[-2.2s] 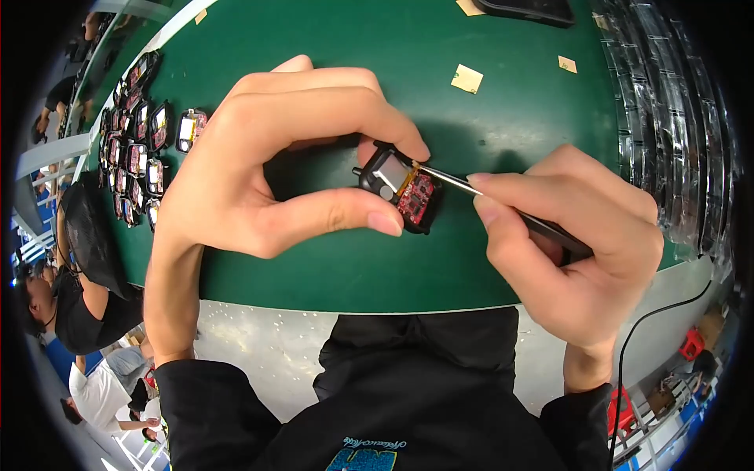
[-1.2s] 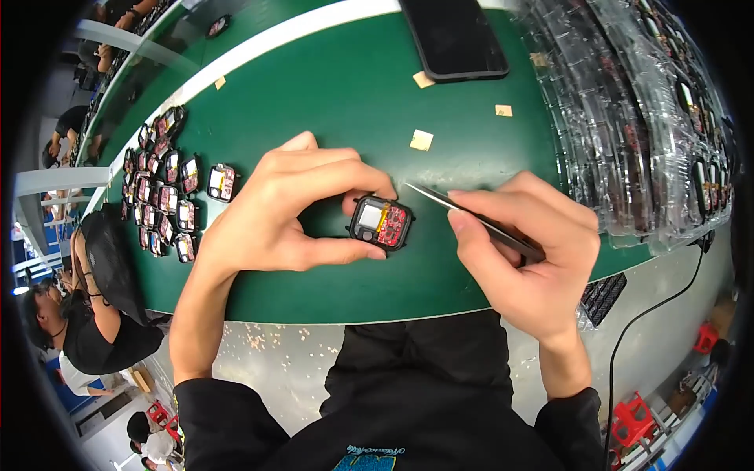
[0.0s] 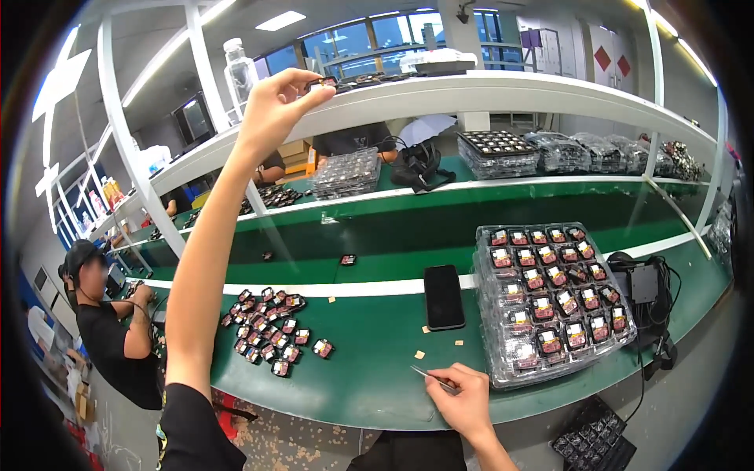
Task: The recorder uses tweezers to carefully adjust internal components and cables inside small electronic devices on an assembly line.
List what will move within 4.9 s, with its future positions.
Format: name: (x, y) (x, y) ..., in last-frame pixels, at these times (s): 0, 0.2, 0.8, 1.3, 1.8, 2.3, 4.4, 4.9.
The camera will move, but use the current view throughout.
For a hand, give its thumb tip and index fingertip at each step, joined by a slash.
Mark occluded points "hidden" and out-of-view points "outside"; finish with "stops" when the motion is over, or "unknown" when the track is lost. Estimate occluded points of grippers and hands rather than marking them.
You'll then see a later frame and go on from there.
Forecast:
open black watch case with red circuit board: (348, 259) (348, 259) (348, 259) (370, 289) (391, 316) (392, 353) (403, 393) (399, 398)
left hand: (329, 95)/(317, 85) (313, 89)/(305, 88) (330, 168)/(326, 157) (377, 258)/(368, 241) (398, 323)/(407, 295) (382, 365)/(388, 324) (392, 404)/(401, 366) (386, 405)/(399, 371)

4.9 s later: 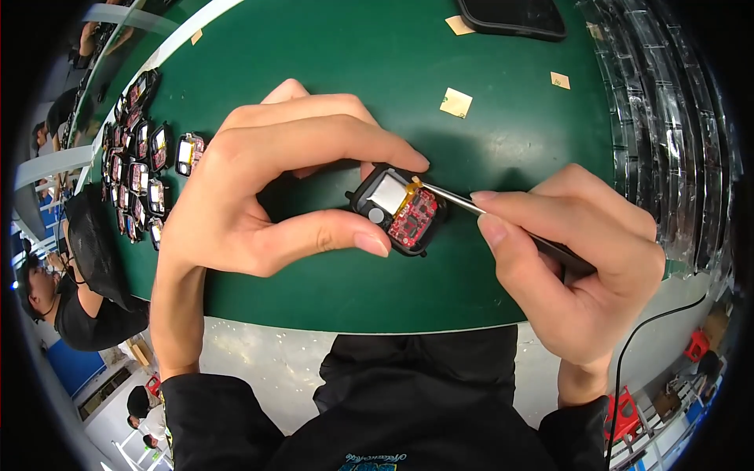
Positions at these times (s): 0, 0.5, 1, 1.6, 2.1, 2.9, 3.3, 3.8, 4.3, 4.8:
metal tweezers: (504, 224) (495, 230) (489, 225) (490, 227) (489, 228) (483, 228) (486, 227) (486, 228) (496, 234) (495, 234)
open black watch case with red circuit board: (398, 208) (393, 216) (392, 215) (390, 214) stops
left hand: (380, 286)/(393, 157) (379, 295)/(389, 166) (388, 294)/(381, 176) (385, 294)/(375, 175) stops
right hand: (501, 226)/(490, 199) (495, 228)/(481, 204) (494, 227)/(479, 206) (495, 229)/(479, 205) (499, 231)/(479, 208) (496, 234)/(475, 207) (497, 232)/(481, 208) (495, 231)/(479, 207) (489, 234)/(478, 205) (483, 232)/(477, 204)

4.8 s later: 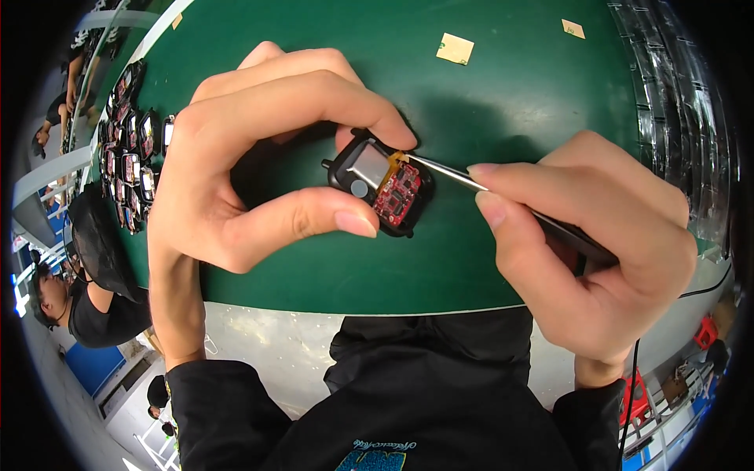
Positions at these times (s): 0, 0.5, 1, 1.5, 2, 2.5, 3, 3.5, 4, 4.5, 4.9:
metal tweezers: (510, 201) (504, 203) (498, 209) (494, 203) (493, 210) (490, 210) (486, 207) (489, 209) (492, 212) stops
open black watch case with red circuit board: (381, 183) (383, 183) (384, 185) (409, 172) (418, 169) (418, 166) (416, 164) (418, 162) (419, 159) (421, 156) (423, 155)
left hand: (375, 276)/(365, 136) (377, 275)/(367, 135) (369, 261)/(370, 130) (387, 221)/(381, 116) (389, 225)/(392, 110) (390, 229)/(397, 113) (392, 225)/(396, 113) (392, 216)/(400, 110) (392, 210)/(406, 112) stops
right hand: (495, 199)/(487, 163) (511, 206)/(494, 173) (508, 203)/(493, 174) (501, 203)/(498, 169) (493, 203)/(490, 172) (490, 204)/(482, 173) (491, 200)/(478, 170) (491, 198)/(481, 171) (495, 196)/(481, 171) stops

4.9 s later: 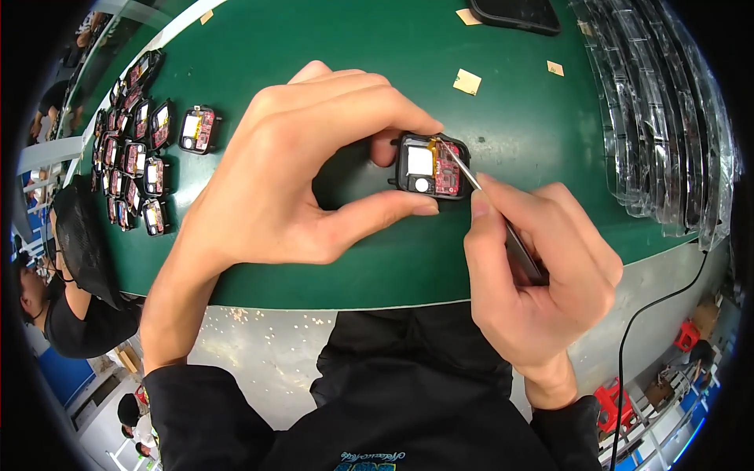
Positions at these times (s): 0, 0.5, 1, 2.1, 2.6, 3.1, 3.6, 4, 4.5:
metal tweezers: (492, 210) (490, 209) (493, 214) (505, 211) (503, 209) (517, 217) (498, 220) (503, 213) (505, 211)
open black watch case with red circuit board: hidden hidden hidden hidden outside hidden hidden hidden (186, 87)
open black watch case with red circuit board: hidden hidden hidden hidden hidden hidden outside outside (151, 51)
right hand: (492, 198)/(487, 178) (487, 194)/(485, 177) (492, 201)/(486, 184) (490, 205)/(503, 178) (487, 205)/(502, 183) (507, 205)/(515, 188) (483, 203)/(495, 182) (489, 207)/(501, 184) (490, 205)/(500, 182)

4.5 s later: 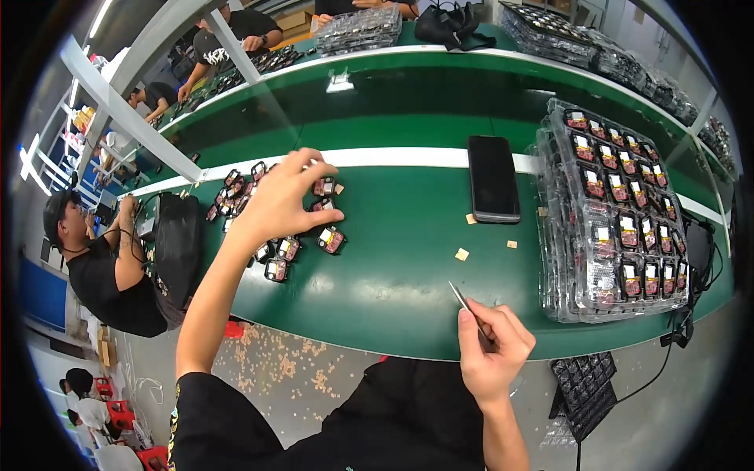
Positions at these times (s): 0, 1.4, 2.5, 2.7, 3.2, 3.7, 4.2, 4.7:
metal tweezers: (471, 316) (494, 299) (485, 307) (486, 307) (483, 305) (485, 311) stops
open black watch case with red circuit board: (323, 208) (453, 298) (441, 297) (444, 294) (444, 293) (438, 296) stops
left hand: (337, 213)/(329, 177) (435, 315)/(460, 278) (425, 325)/(446, 274) (425, 324)/(447, 272) (427, 319)/(443, 271) (417, 327)/(440, 277) (424, 327)/(440, 282) (423, 329)/(438, 286)
right hand: (464, 312)/(470, 301) (492, 303)/(493, 286) (482, 307)/(478, 294) (483, 307)/(480, 294) (484, 306)/(479, 290) (486, 313)/(480, 299) stops

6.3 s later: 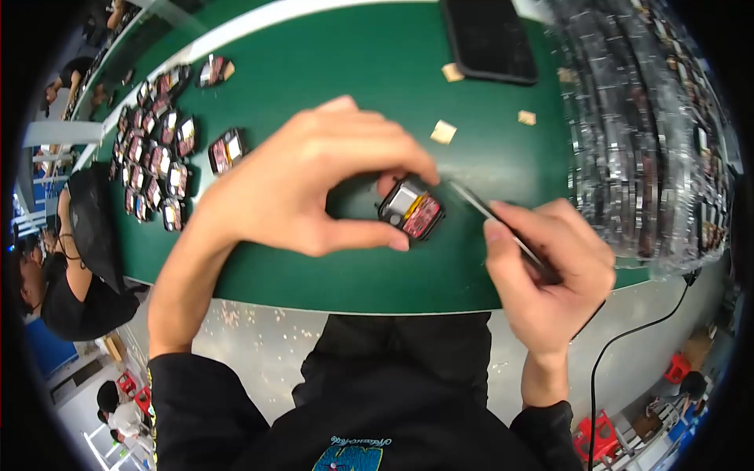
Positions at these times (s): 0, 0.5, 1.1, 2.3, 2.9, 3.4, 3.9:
metal tweezers: (504, 231) (486, 224) (496, 219) (496, 215) (479, 218) (466, 213) (458, 216)
open black watch case with red circuit board: (411, 210) (463, 111) (686, 135) (686, 135) hidden hidden hidden
open black watch case with red circuit board: hidden (109, 50) (109, 50) (330, 200) (368, 201) (378, 200) (379, 198)
left hand: (394, 250)/(423, 188) (457, 167)/(475, 74) outside (376, 232)/(403, 123) (369, 249)/(388, 172) (367, 259)/(388, 170) (367, 250)/(383, 163)
right hand: (493, 229)/(501, 206) (476, 226)/(481, 204) (484, 220)/(487, 201) (485, 208)/(490, 191) (474, 221)/(469, 199) (459, 217)/(451, 197) (454, 218)/(447, 200)

